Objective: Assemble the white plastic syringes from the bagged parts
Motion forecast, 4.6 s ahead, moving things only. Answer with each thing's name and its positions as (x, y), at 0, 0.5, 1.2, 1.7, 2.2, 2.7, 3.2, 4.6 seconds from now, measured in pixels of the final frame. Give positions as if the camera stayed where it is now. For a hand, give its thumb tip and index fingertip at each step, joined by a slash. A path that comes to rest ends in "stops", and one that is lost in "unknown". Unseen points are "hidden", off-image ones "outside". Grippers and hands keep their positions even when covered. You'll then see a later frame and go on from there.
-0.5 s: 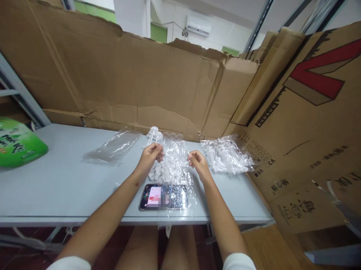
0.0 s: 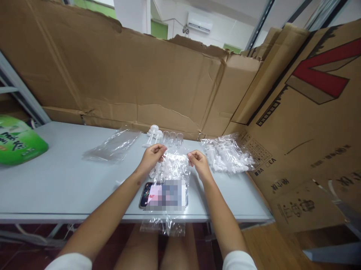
empty clear plastic bag: (168, 192) (168, 192) (174, 173) (181, 148) (187, 142) (184, 133) (182, 143) (178, 151)
left hand: (167, 148)/(165, 150) (162, 146)/(163, 149) (168, 149)/(168, 151) (168, 150)/(167, 152) (170, 153)/(169, 153) (166, 150)/(165, 143) (173, 157)/(174, 157) (168, 153)/(172, 149)
right hand: (189, 154)/(190, 157) (190, 152)/(190, 156) (190, 153)/(192, 156) (195, 150)/(192, 152) (197, 150)/(195, 151) (191, 154)/(191, 148) (192, 153)/(190, 150) (191, 154)/(188, 151)

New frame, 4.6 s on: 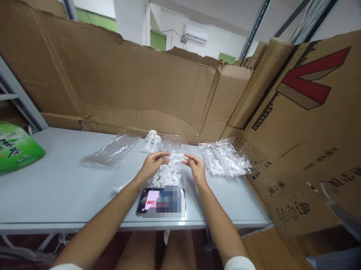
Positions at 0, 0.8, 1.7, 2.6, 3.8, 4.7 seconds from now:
empty clear plastic bag: (175, 155) (176, 158) (176, 156) (175, 154) (173, 154) (165, 155)
left hand: (166, 158)/(169, 154) (173, 164)/(171, 151) (174, 161)/(167, 144) (168, 161)/(167, 144) (164, 158)/(164, 146) (149, 142)/(139, 132)
right hand: (189, 158)/(186, 155) (184, 159)/(190, 151) (186, 158)/(192, 151) (190, 157)/(196, 149) (187, 164)/(187, 147) (183, 167)/(183, 153)

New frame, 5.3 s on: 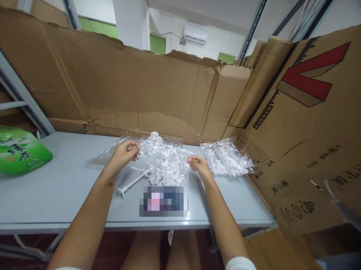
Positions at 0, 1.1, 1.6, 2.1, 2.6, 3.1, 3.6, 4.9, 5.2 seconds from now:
empty clear plastic bag: (164, 159) (170, 140) (165, 143) (117, 146) (117, 150) (112, 151) stops
white syringe plunger with cap: (134, 182) (134, 182) (134, 182) (134, 182) (134, 182) (135, 162) (136, 141) (204, 153) (200, 153)
clear syringe barrel: (157, 165) (157, 165) (157, 165) (157, 165) (157, 165) (161, 161) (175, 156) (188, 158) (185, 158)
small white nozzle tip: hidden hidden hidden (168, 155) (168, 155) (168, 154) (186, 158) (176, 162) (174, 165)
left hand: (141, 149)/(139, 147) (149, 167)/(153, 161) (158, 164)/(153, 156) (99, 153)/(89, 143) (103, 153)/(95, 143) (160, 166)/(158, 160) (162, 156)/(173, 150) (176, 166)/(173, 164) (176, 167)/(172, 171)
right hand: (189, 160)/(189, 160) (184, 162)/(188, 161) (174, 172)/(176, 168) (185, 159)/(185, 160) (186, 159)/(186, 160) (186, 159)/(186, 160) (190, 157)/(185, 152) (188, 159)/(187, 159) (187, 160)/(187, 158)

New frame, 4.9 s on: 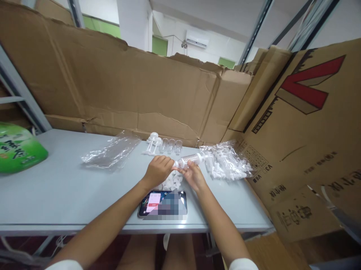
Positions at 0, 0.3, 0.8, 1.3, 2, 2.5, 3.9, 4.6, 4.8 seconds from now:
white syringe plunger with cap: (204, 156) (200, 155) (199, 158) (199, 159) (198, 159) (196, 159) (197, 159) (202, 155) (198, 147)
small white nozzle tip: (176, 164) (174, 167) (175, 164) (177, 165) (170, 165) (169, 167) (166, 165) (161, 165) hidden
left hand: (176, 168)/(173, 166) (176, 169)/(171, 173) (179, 169)/(176, 162) (180, 168)/(175, 169) (176, 169)/(173, 163) (169, 161)/(169, 176) (165, 158)/(164, 172) (163, 165)/(162, 167) (163, 165)/(162, 169)
right hand: (188, 161)/(187, 162) (188, 162)/(187, 160) (189, 159)/(188, 161) (186, 161)/(186, 166) (184, 163)/(184, 162) (182, 167)/(183, 162) (183, 166)/(184, 161) (191, 160)/(192, 159) (193, 158)/(192, 157)

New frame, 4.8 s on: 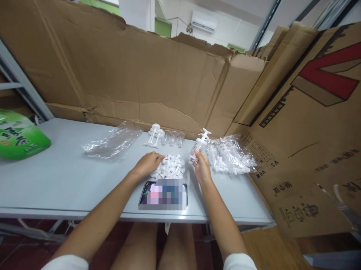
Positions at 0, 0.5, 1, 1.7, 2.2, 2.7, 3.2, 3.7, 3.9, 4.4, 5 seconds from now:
white syringe plunger with cap: (202, 140) (171, 154) (169, 152) (155, 142) (144, 128) (144, 130) (145, 133) (143, 134) stops
clear syringe barrel: (196, 152) (175, 168) (174, 166) (179, 161) (186, 155) (186, 153) (188, 154) (183, 154) (194, 147) (191, 139) (198, 140)
left hand: (164, 157)/(164, 161) (167, 156)/(178, 150) (168, 156)/(176, 148) (140, 133)/(144, 132) (141, 132)/(144, 131) (142, 139)/(147, 139) (143, 142)/(147, 141) (183, 156)/(181, 142) (180, 156)/(179, 142) (166, 150)/(169, 144) (167, 153)/(171, 149)
right hand: (196, 152)/(195, 150) (179, 166)/(169, 167) (175, 168)/(170, 165) (180, 167)/(177, 164) (184, 159)/(184, 159) (184, 160)/(184, 158) (184, 158)/(184, 155) (181, 159)/(186, 156) (191, 150)/(193, 150) (188, 140)/(193, 142) (228, 141)/(231, 143)

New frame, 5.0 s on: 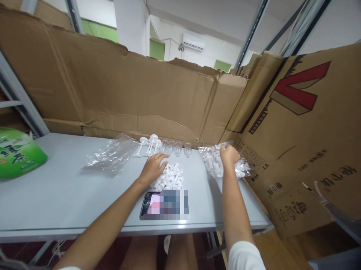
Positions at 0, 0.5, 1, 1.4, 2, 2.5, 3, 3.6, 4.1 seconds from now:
clear bag of syringe parts: (225, 159) (226, 159) (230, 153) (198, 150) (181, 159) (183, 161) (184, 164) (184, 162) (185, 160)
left hand: (166, 162)/(169, 158) (166, 163)/(169, 160) (168, 162)/(170, 160) (166, 157)/(168, 149) (161, 153)/(163, 149) (164, 155)/(161, 145) (163, 157)/(163, 155) (160, 153)/(159, 155) (156, 149)/(154, 148)
right hand: (222, 148)/(225, 149) (243, 169)/(244, 174) (256, 157)/(254, 158) (219, 147)/(219, 149) (199, 162)/(195, 152) (204, 152)/(196, 154) (205, 153)/(197, 154) (209, 153)/(200, 152) (212, 152)/(203, 151)

